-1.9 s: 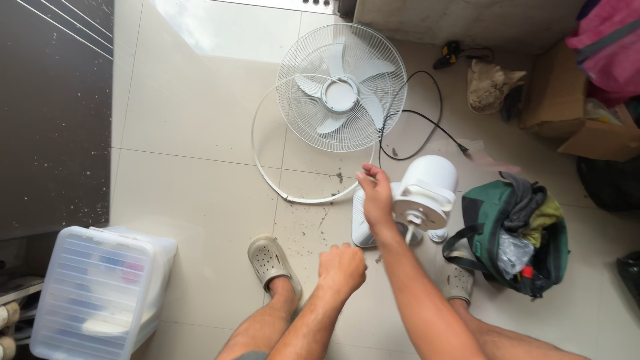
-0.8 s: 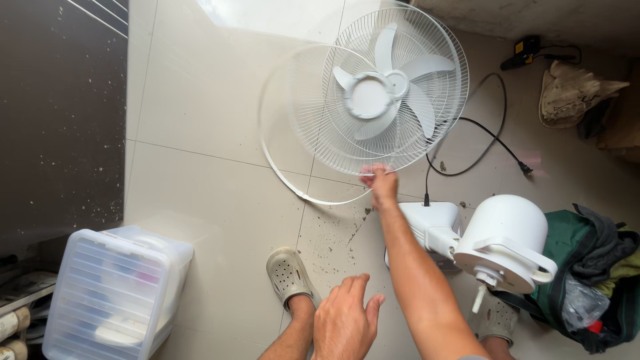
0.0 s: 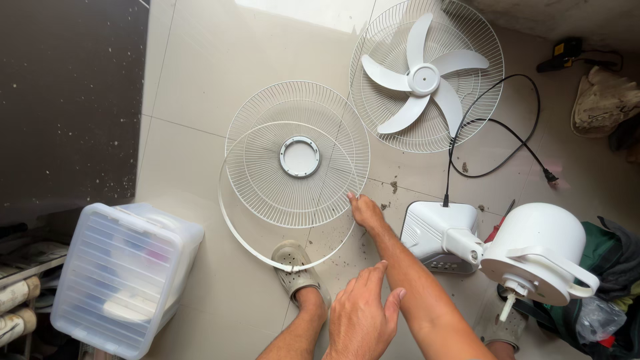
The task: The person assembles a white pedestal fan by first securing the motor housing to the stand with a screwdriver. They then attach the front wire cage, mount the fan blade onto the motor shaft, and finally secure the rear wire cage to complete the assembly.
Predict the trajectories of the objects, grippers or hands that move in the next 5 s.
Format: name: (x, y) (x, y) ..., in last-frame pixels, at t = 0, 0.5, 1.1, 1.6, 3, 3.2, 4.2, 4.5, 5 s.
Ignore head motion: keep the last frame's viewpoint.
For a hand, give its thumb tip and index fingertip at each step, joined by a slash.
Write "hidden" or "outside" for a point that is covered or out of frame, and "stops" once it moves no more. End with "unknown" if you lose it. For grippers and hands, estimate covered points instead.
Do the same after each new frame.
thin white plastic rim ring: (289, 196) (303, 144) (317, 126) stops
white wire fan cage with open mounting hub: (426, 77) (426, 77) (426, 77) (463, 89) (512, 215) (515, 231) (485, 305) (494, 297) (505, 286)
white five-blade fan propeller: (424, 79) (424, 79) (424, 79) (453, 88) (309, 175) (267, 165) (328, 238) stops
left hand: (399, 295)/(380, 264) (396, 293)/(376, 262) (400, 293)/(378, 266) (407, 288)/(383, 256) (330, 270)/(328, 220) (320, 221)/(293, 196) (370, 241)/(378, 230) (396, 250)/(401, 240) (401, 229)/(401, 220)
right hand: (350, 194)/(354, 209) (366, 161)/(360, 181) (414, 151)/(413, 152) (445, 160)/(451, 162) (556, 333)/(572, 289) (590, 343)/(594, 295) outside/(626, 330) (617, 339)/(601, 323) outside/(632, 326)

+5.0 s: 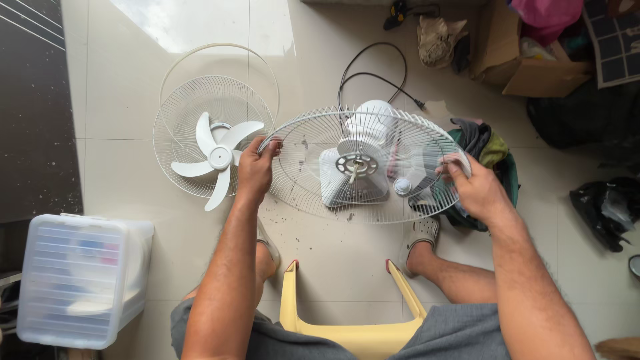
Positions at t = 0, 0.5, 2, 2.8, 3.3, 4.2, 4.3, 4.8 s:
white wire fan cage with open mounting hub: (359, 165) (361, 163) (359, 155) (356, 151) (347, 155) (332, 152) (332, 156) (340, 156)
white fan motor and stand: (367, 133) (367, 133) (367, 133) (357, 126) (343, 129) (336, 115) (337, 115) (342, 112)
left hand: (276, 144)/(279, 141) (276, 135)/(277, 132) (348, 171)/(331, 169) (354, 161)/(357, 175) (348, 163)/(354, 175) (332, 161)/(338, 169) (332, 164)/(338, 172) (338, 160)/(346, 170)
right hand: (448, 168)/(440, 163) (451, 165)/(445, 161) (448, 174)/(446, 167) (449, 155)/(448, 145) (425, 138)/(443, 118) (395, 191)/(406, 180) (395, 190)/(403, 180) (375, 201)/(384, 192)

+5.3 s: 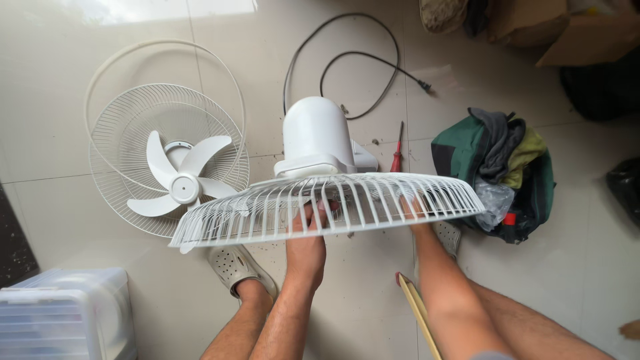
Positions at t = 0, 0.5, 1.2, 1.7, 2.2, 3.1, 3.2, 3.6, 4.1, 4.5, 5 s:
white wire fan cage with open mounting hub: (324, 203) (332, 175) (340, 181) stops
white plastic lock nut: hidden (367, 245) (339, 210) (339, 192) (336, 185) stops
left hand: (322, 204)/(332, 204) (323, 187)/(336, 188) (313, 200)/(324, 202) (326, 196)/(326, 195) (321, 192)/(321, 190) (318, 190)/(323, 191) (318, 190)/(323, 191) (319, 190)/(321, 190) (323, 192)/(321, 190) stops
right hand: (397, 190)/(404, 180) (371, 256)/(368, 229) (345, 224)/(353, 200) (354, 208)/(359, 187) (348, 187)/(356, 184) (346, 188)/(353, 188) (346, 188)/(353, 188) (353, 185)/(354, 188) (359, 187)/(346, 187) (342, 190)/(352, 191) (337, 187)/(346, 198)

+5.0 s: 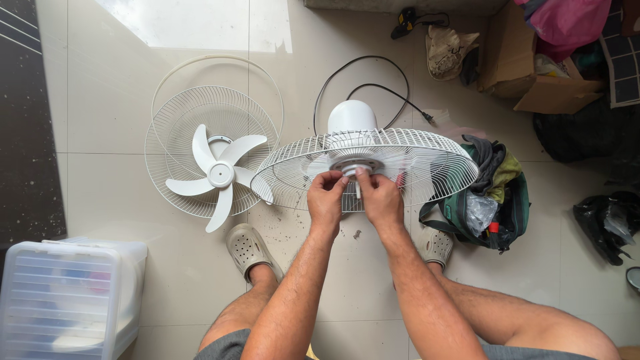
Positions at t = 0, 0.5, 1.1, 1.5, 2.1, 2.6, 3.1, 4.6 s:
left hand: (346, 179)/(341, 176) (343, 175)/(340, 174) (326, 169)/(328, 169) (341, 180)/(343, 176) (306, 160)/(281, 134) (279, 153)/(284, 134) stops
right hand: (358, 171)/(362, 186) (373, 173)/(352, 183) (374, 169)/(359, 182) (357, 169)/(364, 181) (373, 173)/(346, 182) (369, 169)/(353, 180) (370, 173)/(354, 186) (378, 168)/(355, 175)

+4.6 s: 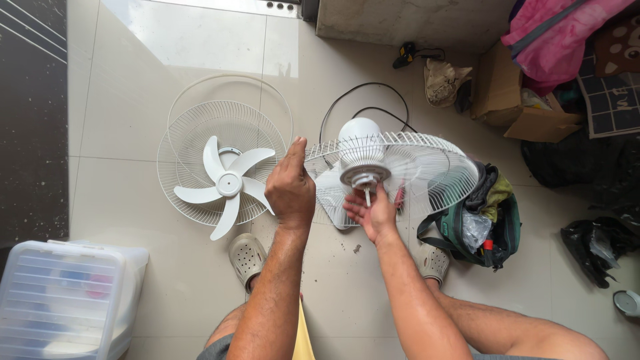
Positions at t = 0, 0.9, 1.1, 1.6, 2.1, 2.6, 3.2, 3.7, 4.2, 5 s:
right hand: (383, 183)/(360, 189) (376, 180)/(371, 191) (379, 180)/(360, 188) (375, 180)/(364, 191) (375, 177)/(373, 190) (380, 179)/(361, 192) (383, 179)/(359, 187) (367, 178)/(379, 187) (360, 177)/(383, 181) (375, 191)/(356, 198)

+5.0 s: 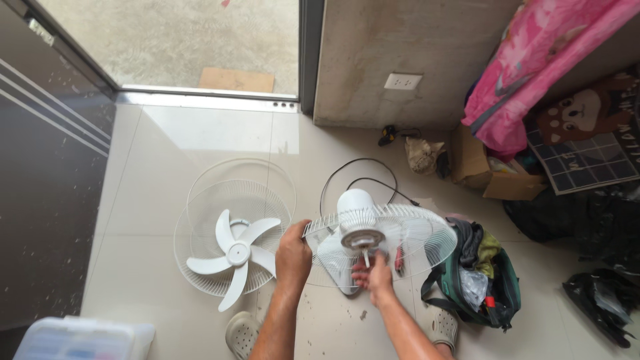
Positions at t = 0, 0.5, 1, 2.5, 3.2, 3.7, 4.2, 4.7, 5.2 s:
left hand: (301, 232)/(307, 217) (300, 234)/(307, 220) (300, 233)/(307, 219) (299, 232)/(307, 218) (300, 232)/(308, 221) (309, 233)/(300, 222) (357, 235)/(359, 245) stops
right hand: (377, 247)/(360, 255) (373, 234)/(364, 250) (375, 238)/(358, 246) (373, 235)/(362, 247) (358, 236)/(376, 245) (362, 233)/(372, 245) (375, 238)/(359, 241) stops

